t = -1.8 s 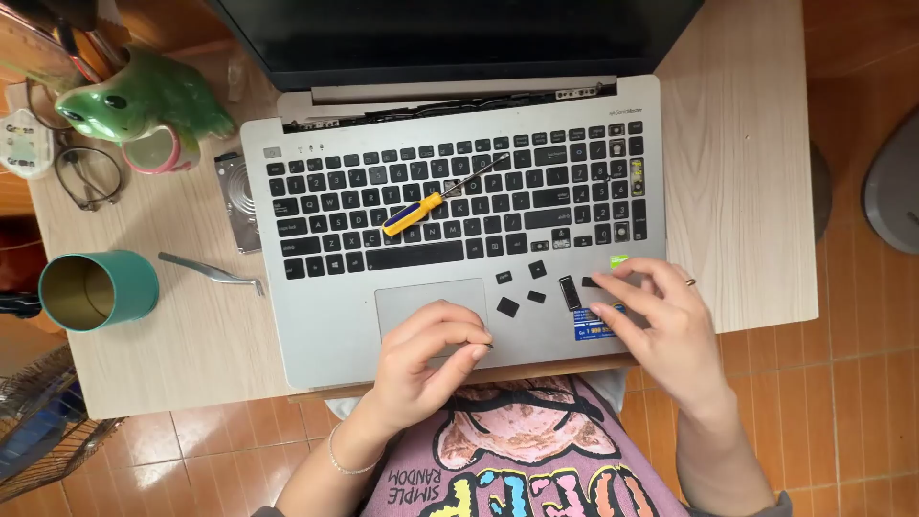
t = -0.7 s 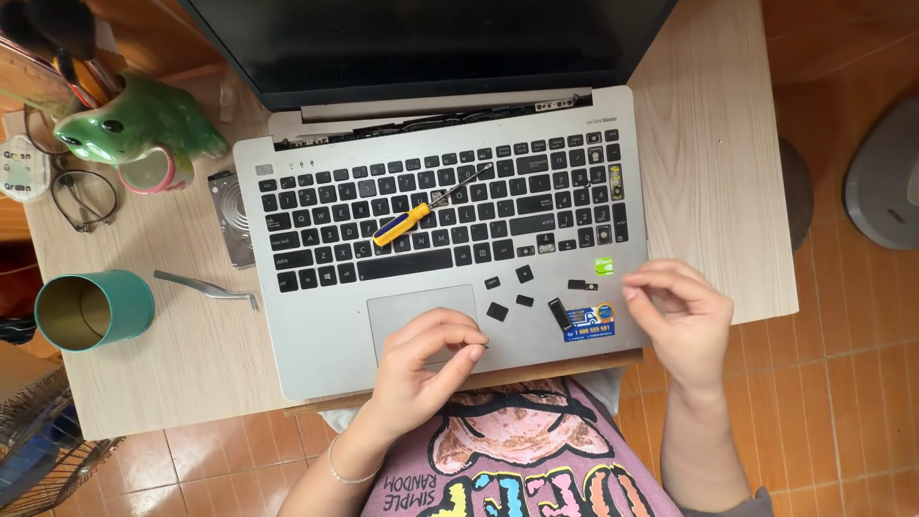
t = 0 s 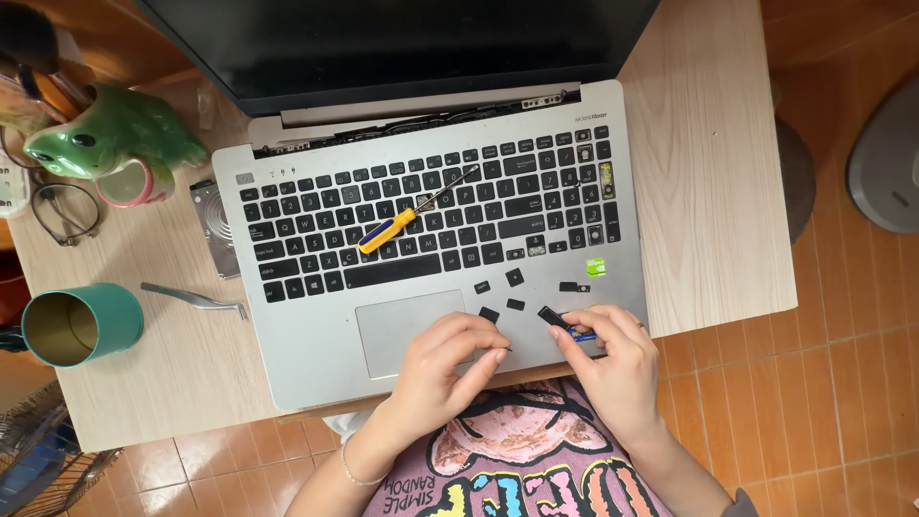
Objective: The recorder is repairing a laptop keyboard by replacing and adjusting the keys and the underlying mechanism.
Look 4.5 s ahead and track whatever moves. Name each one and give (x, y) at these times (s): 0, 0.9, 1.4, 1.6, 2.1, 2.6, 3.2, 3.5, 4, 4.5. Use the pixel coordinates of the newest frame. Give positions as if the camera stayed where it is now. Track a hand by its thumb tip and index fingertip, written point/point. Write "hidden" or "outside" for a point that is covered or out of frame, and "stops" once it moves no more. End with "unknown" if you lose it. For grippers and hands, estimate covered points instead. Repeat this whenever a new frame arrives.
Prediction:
long black keycap: (554, 319) (527, 337) (526, 284) (526, 266) (554, 276) (586, 221) (610, 249) (603, 251) (585, 226) (561, 230)
thin metal stabilizer wire: (508, 349) (519, 323) (472, 293) (491, 264) (549, 262) (574, 211) (591, 271) (589, 269) (569, 264) (559, 264)
left hand: (500, 354)/(500, 345) (502, 341)/(516, 327) (448, 297)/(465, 283) (458, 269)/(476, 254) (515, 266)/(529, 251) (546, 226)/(557, 213) (571, 285)/(578, 270) (573, 280)/(576, 269) (547, 278)/(554, 259) (545, 279)/(546, 272)
right hand: (556, 332)/(568, 317) (566, 346)/(546, 322) (548, 284)/(555, 289) (550, 265)/(555, 257) (581, 269)/(599, 235) (583, 243)/(582, 191) (643, 238)/(592, 213) (635, 232)/(576, 212) (612, 207)/(606, 224) (587, 223)/(581, 226)

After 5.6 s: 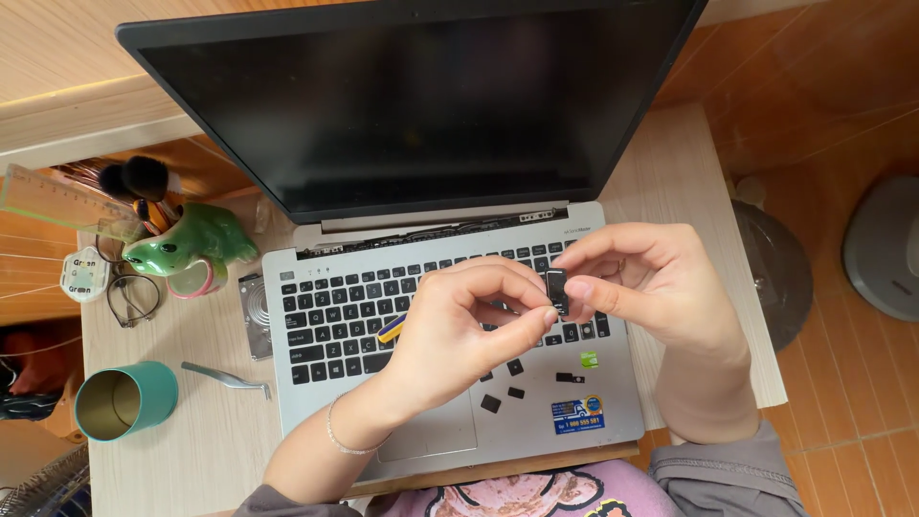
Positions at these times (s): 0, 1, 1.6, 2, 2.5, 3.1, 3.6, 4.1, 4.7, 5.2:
long black keycap: (557, 292) (546, 314) (611, 293) (675, 338) (671, 349) (646, 346) (644, 345) (606, 395) (601, 412) (601, 418)
thin metal stabilizer wire: (557, 309) (531, 339) (515, 333) (529, 342) (540, 351) (552, 352) stops
thin metal stabilizer wire: hidden hidden hidden hidden hidden hidden hidden (594, 397) (588, 411) (586, 419)
left hand: (549, 316)/(546, 308) (539, 333)/(542, 326) (523, 332)/(523, 331) (538, 361)/(537, 360) (535, 343)/(533, 341) (558, 280)/(555, 272) (571, 299)/(566, 296) (584, 407)/(590, 404) (574, 414)/(578, 414) (574, 418)/(586, 421)
right hand: (582, 286)/(566, 266) (576, 298)/(573, 291) (646, 281)/(642, 277) (703, 335)/(700, 337) (698, 349)/(692, 347) (667, 347)/(661, 343) (664, 340)/(658, 338) (626, 388)/(638, 357) (626, 409)/(639, 389) (632, 418)/(644, 406)

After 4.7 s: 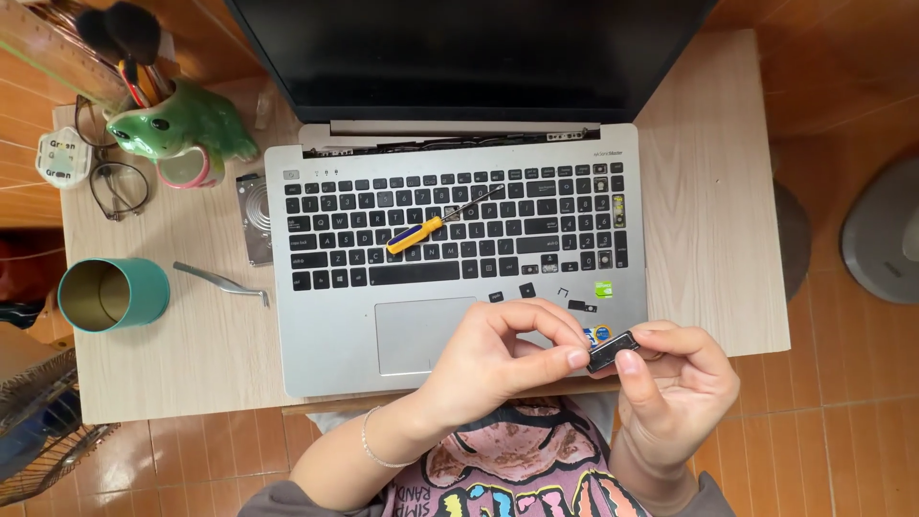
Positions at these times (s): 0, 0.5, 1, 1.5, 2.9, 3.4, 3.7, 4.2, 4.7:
long black keycap: (612, 352) (610, 359) (582, 338) (562, 334) (562, 334) hidden hidden hidden hidden
thin metal stabilizer wire: (563, 292) (563, 292) (563, 292) (566, 282) (644, 367) (611, 371) (608, 366) (598, 362) (593, 357)
thin metal stabilizer wire: (590, 352) (587, 360) (505, 326) (507, 327) (564, 375) (603, 367) (600, 361) (594, 357) (588, 349)
left hand: (576, 355)/(579, 355) (575, 358)/(586, 362) (496, 326)/(501, 326) (498, 329)/(500, 330) (552, 377)/(557, 370) (593, 372)/(594, 366) (593, 370)/(587, 361) (586, 364)/(552, 358) (577, 357)/(542, 366)
right hand: (625, 354)/(642, 335) (630, 364)/(645, 352) (594, 345)/(598, 328) (574, 299)/(578, 285) (651, 369)/(638, 369) (622, 374)/(618, 365) (611, 371)/(611, 362) (604, 369)/(597, 354) (598, 363)/(597, 349)

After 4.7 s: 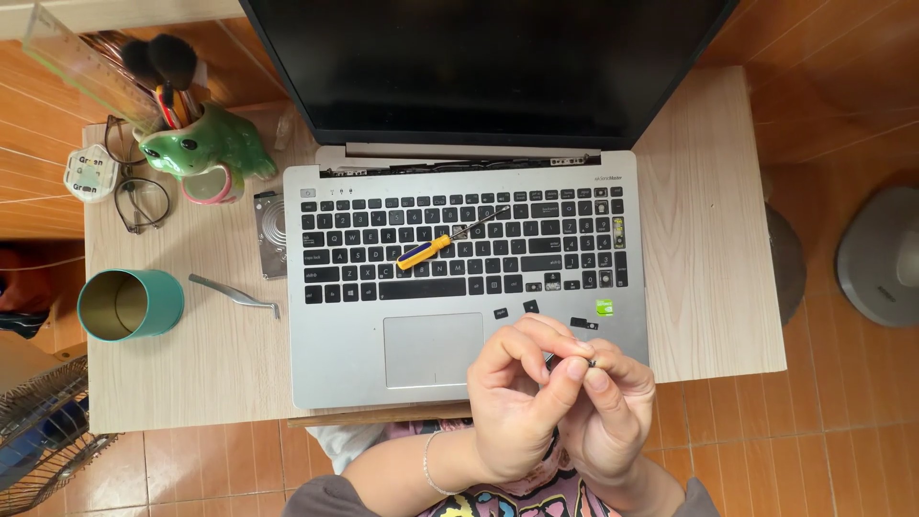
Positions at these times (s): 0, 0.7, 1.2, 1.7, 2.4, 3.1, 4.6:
left hand: (576, 369)/(543, 377) (577, 356)/(535, 393) (587, 355)/(539, 390) (590, 359)/(540, 394) (587, 354)/(542, 396) (588, 358)/(546, 398) (571, 388)/(576, 367)
right hand: (597, 378)/(596, 364) (593, 374)/(596, 361) (600, 369)/(599, 356) (600, 369)/(601, 356) (595, 359)/(600, 349) (599, 360)/(604, 352) (595, 382)/(590, 374)

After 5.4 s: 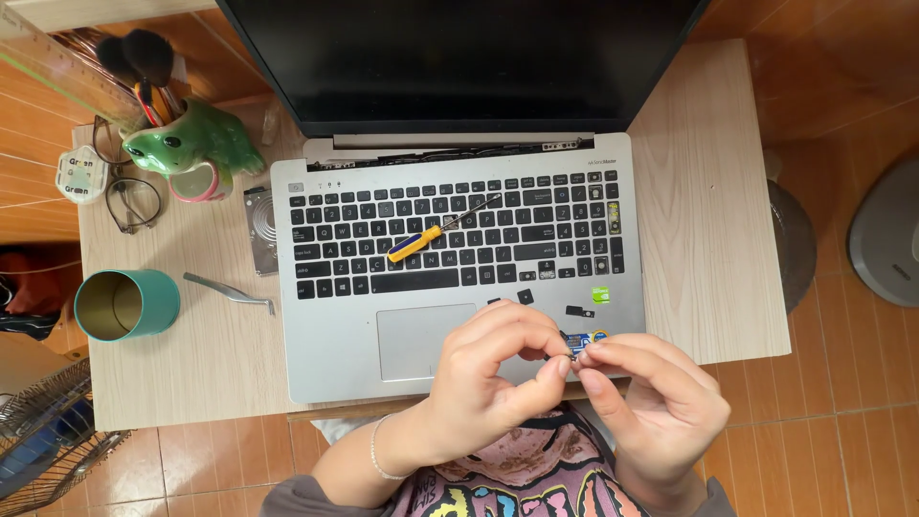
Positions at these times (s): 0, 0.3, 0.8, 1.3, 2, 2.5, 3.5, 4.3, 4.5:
thin metal stabilizer wire: (576, 358) (571, 345) (453, 178) (446, 183) (524, 308) (544, 370) hidden hidden hidden
thin metal stabilizer wire: (569, 358) (565, 345) (353, 294) (376, 304) (489, 352) (534, 384) (431, 277) (519, 308) (546, 307)
left hand: (564, 365)/(557, 353) (559, 354)/(548, 344) (347, 300)/(346, 299) (371, 308)/(368, 307) (480, 360)/(479, 348) (522, 393)/(523, 387) (429, 282)/(429, 282) (511, 310)/(506, 308) (539, 308)/(535, 301)
right hand: (588, 365)/(599, 343) (581, 352)/(590, 337) (531, 240)/(529, 227) (453, 191)/(451, 180) (538, 309)/(532, 312) (559, 377)/(559, 386) (589, 270)/(571, 270) (610, 307)/(608, 293) (607, 319)/(609, 300)

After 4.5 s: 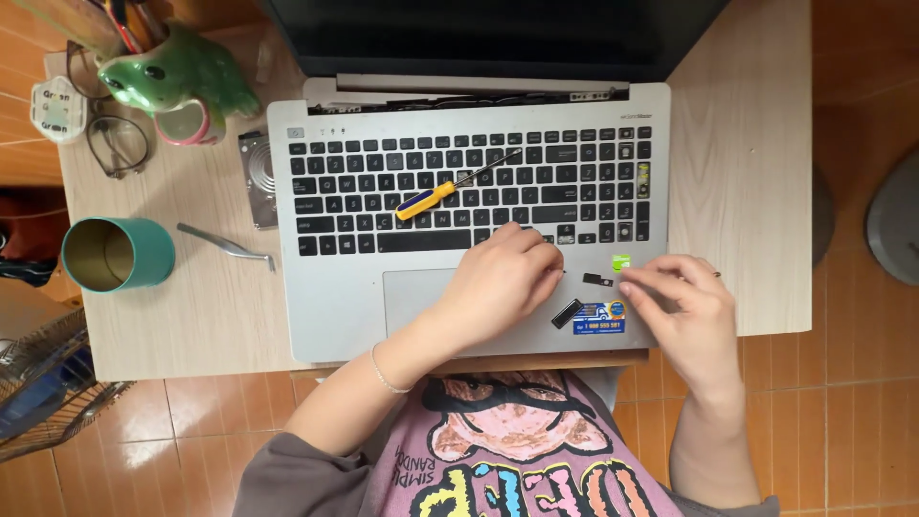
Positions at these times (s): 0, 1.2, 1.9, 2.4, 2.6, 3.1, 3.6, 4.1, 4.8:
long black keycap: (566, 313) (568, 314) (590, 345) (598, 367) (598, 368) (599, 367) (604, 372) (607, 381) (606, 380)
thin metal stabilizer wire: (563, 273) (564, 302) (577, 340) (587, 361) (587, 357) (588, 352) (592, 357) (593, 362) hidden
left hand: (556, 274)/(551, 266) (557, 310)/(550, 302) (562, 345)/(565, 344) (579, 369)/(571, 362) (578, 369)/(570, 360) (582, 362)/(559, 352) (583, 368)/(554, 359) (588, 371)/(557, 353) (577, 370)/(590, 332)
right hand: (625, 288)/(629, 268) (576, 325)/(573, 298) (604, 367)/(606, 365) (608, 392)/(614, 387) (606, 397)/(613, 391) (604, 393)/(618, 388) (612, 399)/(621, 395) (609, 404)/(626, 398) (620, 402)/(626, 400)

